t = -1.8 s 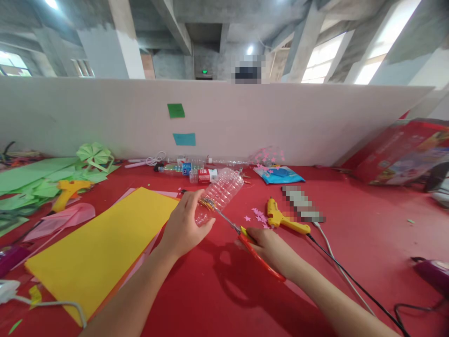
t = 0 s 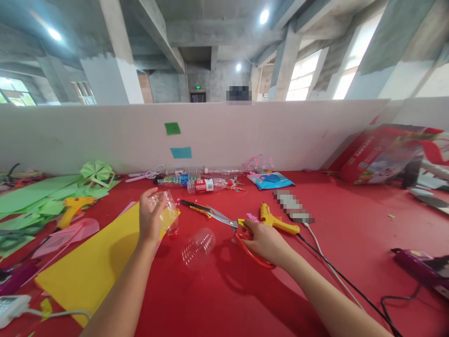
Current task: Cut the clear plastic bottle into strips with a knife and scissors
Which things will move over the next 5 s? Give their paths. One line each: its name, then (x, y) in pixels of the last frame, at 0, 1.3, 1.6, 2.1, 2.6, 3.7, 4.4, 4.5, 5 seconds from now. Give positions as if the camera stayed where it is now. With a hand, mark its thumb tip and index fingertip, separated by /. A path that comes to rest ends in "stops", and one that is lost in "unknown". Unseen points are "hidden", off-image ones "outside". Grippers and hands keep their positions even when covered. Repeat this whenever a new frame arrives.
scissors with orange and yellow handles: (239, 226) (236, 224) (237, 222) (236, 224) (234, 224) (246, 222) (248, 222) (248, 227) (253, 232)
clear bottle top with red cap: (166, 213) (201, 230) (197, 243) (171, 281) (140, 328) (217, 222) (209, 216) (210, 219) (210, 221)
left hand: (165, 195)/(156, 190) (203, 246)/(199, 208) (197, 260)/(198, 220) unknown
right hand: (239, 238)/(245, 236) (237, 235)/(242, 232) (237, 234)/(243, 232) (236, 235)/(239, 226) (236, 237)/(238, 230) (236, 227)/(238, 231) (241, 229)/(258, 235) (243, 234)/(259, 240) (249, 242)/(263, 245)

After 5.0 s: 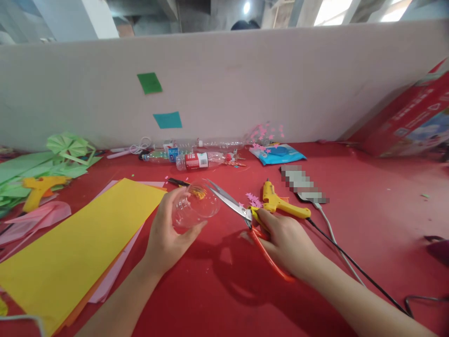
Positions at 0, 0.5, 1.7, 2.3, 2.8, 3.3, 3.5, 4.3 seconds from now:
clear bottle top with red cap: (194, 207) (195, 208) (193, 211) (191, 213) (190, 215) (192, 221) stops
left hand: (201, 219)/(186, 189) (203, 220)/(190, 191) (202, 226)/(195, 196) (199, 233)/(197, 203) (193, 233)/(198, 203) (187, 245)/(201, 211) (185, 245)/(201, 213) (179, 249)/(200, 216)

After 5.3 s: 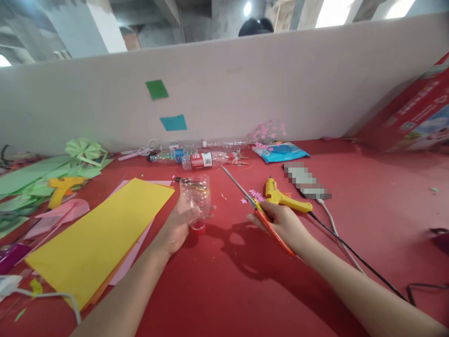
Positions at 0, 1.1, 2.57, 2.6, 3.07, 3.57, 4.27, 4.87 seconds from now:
scissors with orange and yellow handles: (255, 204) (249, 215) (253, 215) (253, 215) (253, 219) (251, 220) (252, 221) (252, 215)
clear bottle top with red cap: (196, 199) (193, 195) (196, 202) (196, 202) (197, 206) (196, 207) (197, 210) (198, 202)
left hand: (200, 206)/(201, 194) (198, 203)/(184, 180) (203, 215)/(195, 190) (203, 215)/(195, 190) (202, 221)/(199, 195) (202, 223)/(204, 198) (200, 231)/(204, 204) (200, 214)/(199, 187)
right hand: (244, 213)/(268, 222) (241, 225)/(263, 231) (251, 224)/(270, 231) (251, 224)/(270, 231) (242, 230)/(269, 235) (241, 233)/(267, 238) (243, 233)/(268, 237) (242, 226)/(266, 232)

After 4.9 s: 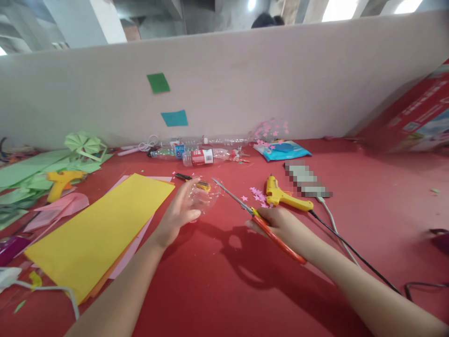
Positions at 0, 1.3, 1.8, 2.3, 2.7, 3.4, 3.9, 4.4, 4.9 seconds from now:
clear bottle top with red cap: (199, 198) (194, 207) (196, 208) (196, 202) (197, 205) (197, 205) (196, 206) (192, 206) (191, 210)
left hand: (200, 210)/(200, 183) (198, 220)/(205, 196) (202, 223)/(207, 197) (197, 211)/(200, 191) (199, 211)/(203, 193) (190, 200)/(199, 191) (189, 197)/(200, 191) (181, 195)/(198, 194) (184, 199)/(204, 194)
right hand: (242, 223)/(266, 229) (242, 232)/(268, 236) (243, 231)/(269, 235) (243, 226)/(268, 231) (242, 228)/(266, 233) (243, 225)/(266, 233) (242, 227)/(265, 234) (241, 224)/(265, 232) (242, 221)/(262, 230)

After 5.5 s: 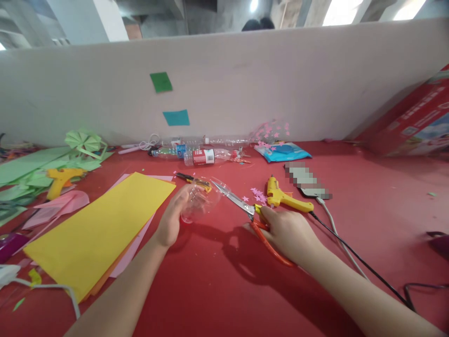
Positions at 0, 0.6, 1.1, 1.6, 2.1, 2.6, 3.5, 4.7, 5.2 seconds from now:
clear bottle top with red cap: (197, 203) (197, 208) (196, 213) (197, 216) (200, 201) (201, 205) (194, 196) (194, 197) (203, 204)
left hand: (186, 190)/(201, 191) (188, 191)/(203, 199) (188, 189)/(207, 208) (190, 192)/(209, 213) (211, 211)/(201, 185) (210, 219)/(208, 190) (202, 212)/(199, 185) (200, 209)/(199, 186) (212, 221)/(210, 191)

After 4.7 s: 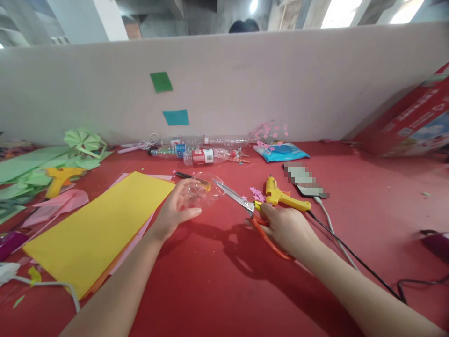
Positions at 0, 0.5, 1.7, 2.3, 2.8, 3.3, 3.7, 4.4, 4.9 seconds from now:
scissors with orange and yellow handles: (255, 208) (253, 210) (249, 212) (248, 220) stops
clear bottle top with red cap: (194, 196) (203, 203) (198, 204) (196, 212) (196, 221) (195, 218) (193, 220) (196, 223) (196, 225)
left hand: (200, 208)/(199, 185) (211, 220)/(209, 190) (199, 203)/(208, 186) (200, 201)/(197, 172) (200, 199)/(200, 179) (195, 203)/(194, 176) (189, 198)/(194, 174) (195, 204)/(201, 178) (197, 206)/(203, 180)
right hand: (252, 219)/(264, 222) (245, 220)/(262, 222) (253, 225)/(258, 218) (246, 230)/(260, 234) (243, 233)/(262, 241) (245, 233)/(260, 239) (240, 230)/(262, 238) (244, 232)/(258, 233) (243, 232)/(255, 230)

